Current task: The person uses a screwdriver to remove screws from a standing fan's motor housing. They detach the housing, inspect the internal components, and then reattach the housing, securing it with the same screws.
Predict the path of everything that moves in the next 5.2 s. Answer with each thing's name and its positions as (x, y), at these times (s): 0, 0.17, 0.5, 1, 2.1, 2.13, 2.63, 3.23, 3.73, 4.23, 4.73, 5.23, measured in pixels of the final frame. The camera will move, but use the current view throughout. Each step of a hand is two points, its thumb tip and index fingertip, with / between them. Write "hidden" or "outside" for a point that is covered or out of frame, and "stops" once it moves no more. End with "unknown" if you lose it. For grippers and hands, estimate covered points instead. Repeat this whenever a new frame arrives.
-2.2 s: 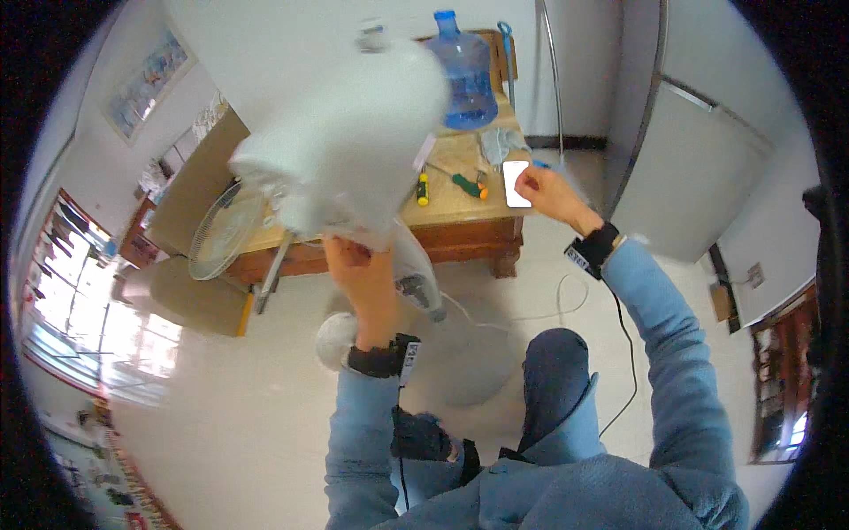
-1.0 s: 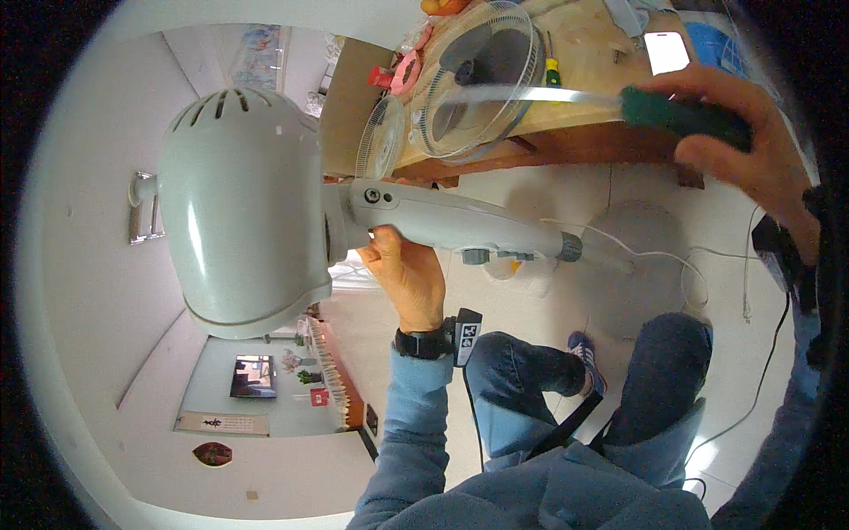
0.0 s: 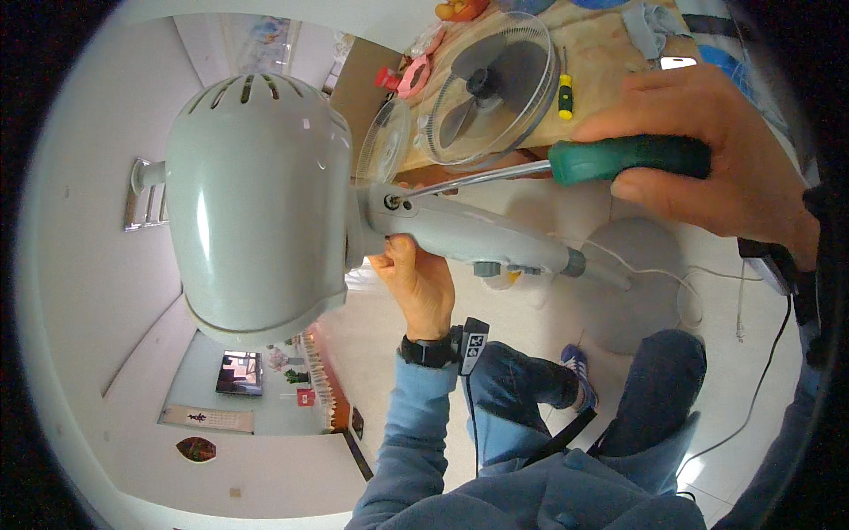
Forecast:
white standing fan with motor housing: (292, 212) (297, 210) (301, 203) (309, 199) (319, 198) (320, 199) (315, 196) (317, 194) (320, 191) (324, 187) (335, 180) (329, 182)
large green and orange screwdriver: (570, 162) (559, 140) (553, 124) (541, 102) (490, 85) (494, 86) (508, 87) (514, 93) (547, 111) (574, 145) (571, 133) (537, 104)
left hand: (398, 245)/(381, 202) (398, 241)/(382, 202) (401, 227)/(397, 233) (400, 225)/(407, 245) (406, 226)/(406, 240) (407, 226)/(406, 239) (403, 220)/(402, 249) (402, 220)/(403, 241) (407, 221)/(408, 243) (407, 222)/(403, 245) (414, 222)/(402, 235) (413, 223)/(401, 235)
right hand: (641, 169)/(602, 122) (639, 156)/(601, 104) (609, 173)/(625, 157) (600, 109)/(593, 70) (555, 54)/(511, 19) (551, 46)/(507, 12) (634, 96)/(611, 49) (611, 96)/(553, 45) (596, 114)/(545, 69) (627, 165)/(602, 100) (621, 163)/(630, 117) (544, 108)/(560, 66)

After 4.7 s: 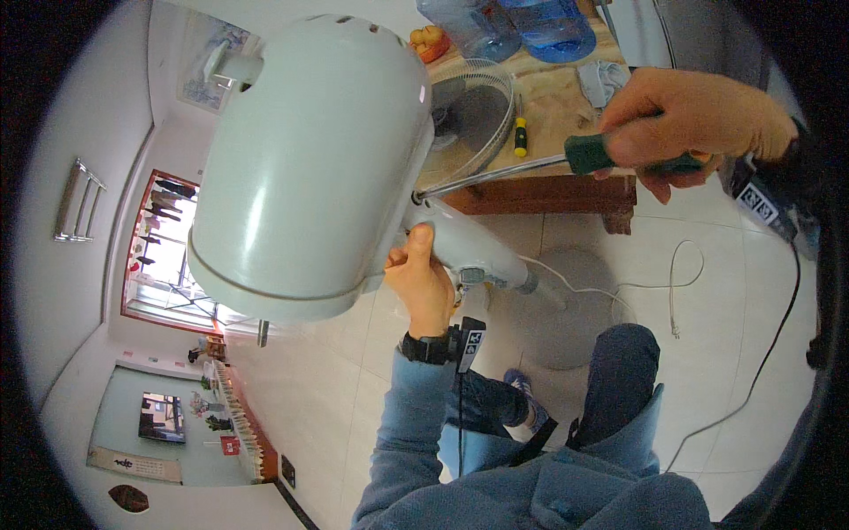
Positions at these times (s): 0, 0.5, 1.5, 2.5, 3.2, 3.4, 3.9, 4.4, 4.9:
white standing fan with motor housing: (340, 180) (335, 181) (340, 180) (362, 177) (359, 179) (351, 184) stops
large green and orange screwdriver: (578, 155) (564, 132) (529, 109) (594, 167) (581, 143) (558, 152) (587, 162) (562, 128) (574, 130)
left hand: (419, 228)/(399, 243) (419, 228)/(399, 242) (423, 227)/(406, 248) (428, 233)/(418, 234) (429, 236)/(422, 243) (427, 239)/(414, 247) (429, 245)/(419, 234) (427, 234)/(409, 249) (428, 231)/(409, 247)
right hand: (622, 173)/(622, 147) (588, 133)/(597, 110) (576, 87)/(559, 58) (615, 157)/(616, 128) (608, 150)/(635, 148) (614, 164)/(613, 115) (599, 154)/(626, 176) (606, 127)/(597, 83) (598, 134)/(621, 134)

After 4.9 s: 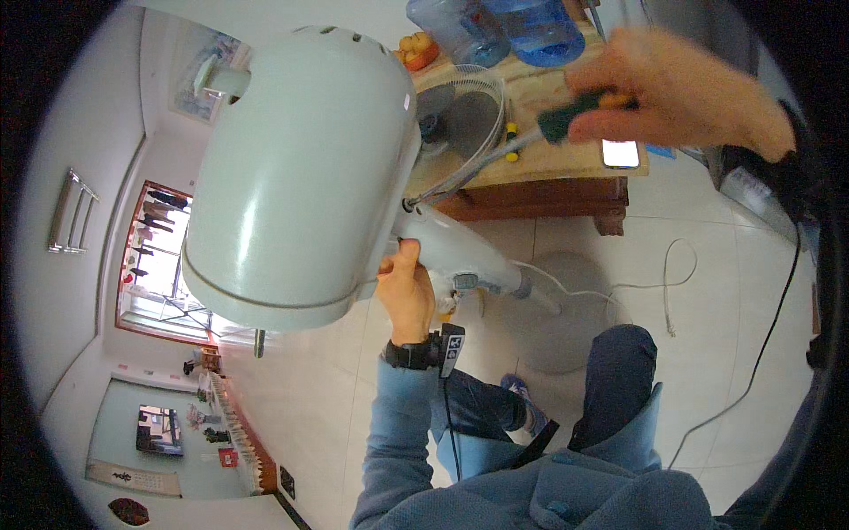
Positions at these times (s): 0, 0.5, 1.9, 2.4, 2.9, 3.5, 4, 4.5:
large green and orange screwdriver: (550, 126) (558, 143) (543, 121) (544, 126) (558, 158) (552, 141) (566, 145) (558, 140)
left hand: (408, 237)/(389, 254) (408, 239)/(393, 249) (408, 255)/(397, 248) (456, 190)/(491, 159) (467, 216)/(479, 189) (408, 232)/(390, 228) (408, 239)/(390, 234) (407, 234)/(395, 248)
right hand: (575, 128)/(600, 127) (582, 157)/(598, 129) (569, 113)/(543, 80) (578, 145)/(568, 106) (588, 122)/(617, 169) (596, 151)/(595, 131) (611, 152)/(604, 128) (590, 144)/(600, 131)

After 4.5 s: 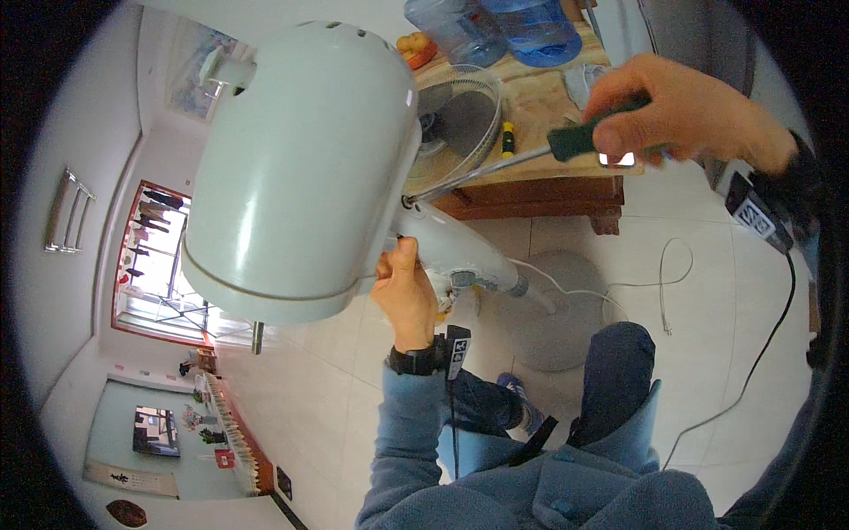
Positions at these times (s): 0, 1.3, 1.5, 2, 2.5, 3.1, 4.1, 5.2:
white standing fan with motor housing: (328, 184) (329, 189) (324, 188) (324, 188) (314, 187) (315, 194) (387, 190) (375, 184)
large green and orange screwdriver: (561, 143) (583, 179) (579, 172) (576, 171) (549, 137) (505, 103) (612, 166) (574, 128)
left hand: (405, 237)/(393, 251) (403, 250)/(383, 240) (399, 252)/(379, 244) (402, 248)/(387, 264) (398, 250)/(389, 275) (396, 255)/(385, 256) (446, 235)/(416, 207) (465, 263)/(433, 220)
right hand: (594, 148)/(603, 134) (618, 188)/(610, 177) (614, 186)/(607, 176) (615, 181)/(607, 171) (596, 136)/(579, 104) (595, 73)/(573, 49) (625, 166)/(627, 179) (580, 142)/(589, 121)

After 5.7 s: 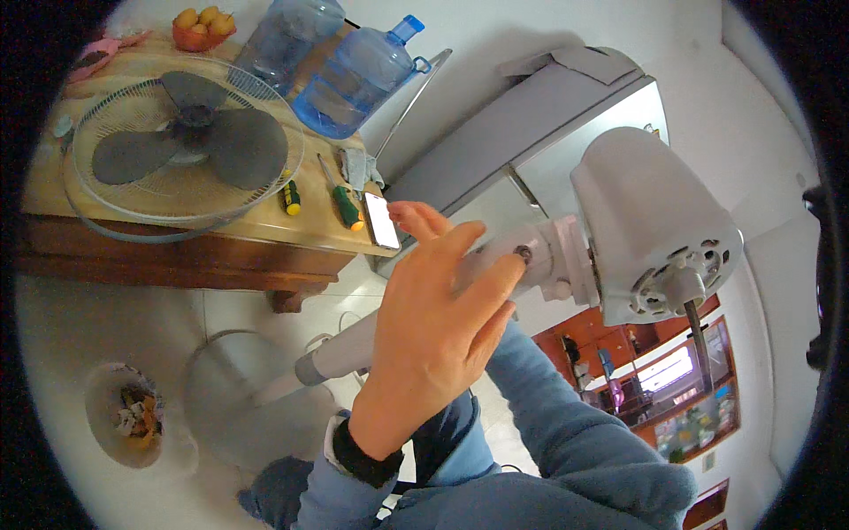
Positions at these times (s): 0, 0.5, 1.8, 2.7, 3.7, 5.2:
white standing fan with motor housing: (630, 232) (612, 229) (624, 216) (631, 224) (621, 223) (619, 129)
left hand: (496, 307)/(509, 256) (505, 285)/(509, 246) (506, 290)/(522, 215) (513, 294)/(531, 221) (528, 291)/(526, 257) (471, 310)/(427, 215)
right hand: (404, 218)/(398, 206) (556, 277)/(553, 224) (650, 282)/(626, 214) (670, 300)/(642, 222) (532, 282)/(525, 240) (405, 227)/(395, 220)

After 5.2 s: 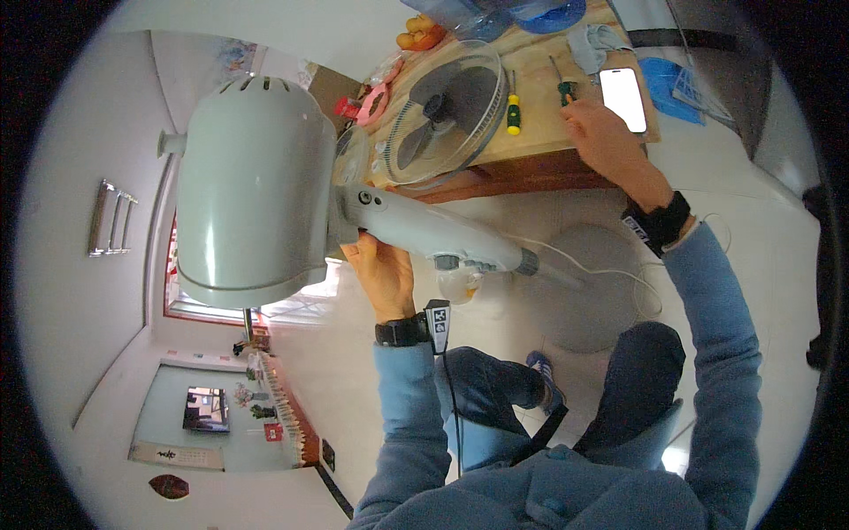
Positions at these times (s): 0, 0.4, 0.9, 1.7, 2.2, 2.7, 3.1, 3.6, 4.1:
white standing fan with motor housing: (281, 199) (268, 212) (278, 209) (273, 214) (277, 214) (287, 203) (299, 193) (312, 193) (305, 190)
large green and orange screwdriver: (566, 90) (566, 90) (559, 91) (514, 151) (501, 136) (494, 134) (479, 113) (386, 136) (499, 128)
left hand: (369, 230)/(350, 198) (359, 248)/(345, 204) (373, 242)/(356, 201) (366, 248)/(346, 205) (366, 244)/(349, 207) (366, 230)/(356, 217) (374, 230)/(366, 222) (389, 230)/(372, 216) (377, 231)/(369, 219)
right hand: (565, 117)/(566, 110) (584, 81)/(583, 81) (568, 108)/(573, 96) (555, 145)/(535, 136) (563, 135)/(511, 106) (519, 127)/(547, 141) (507, 95)/(492, 60) (466, 60)/(430, 40) (521, 135)/(553, 132)

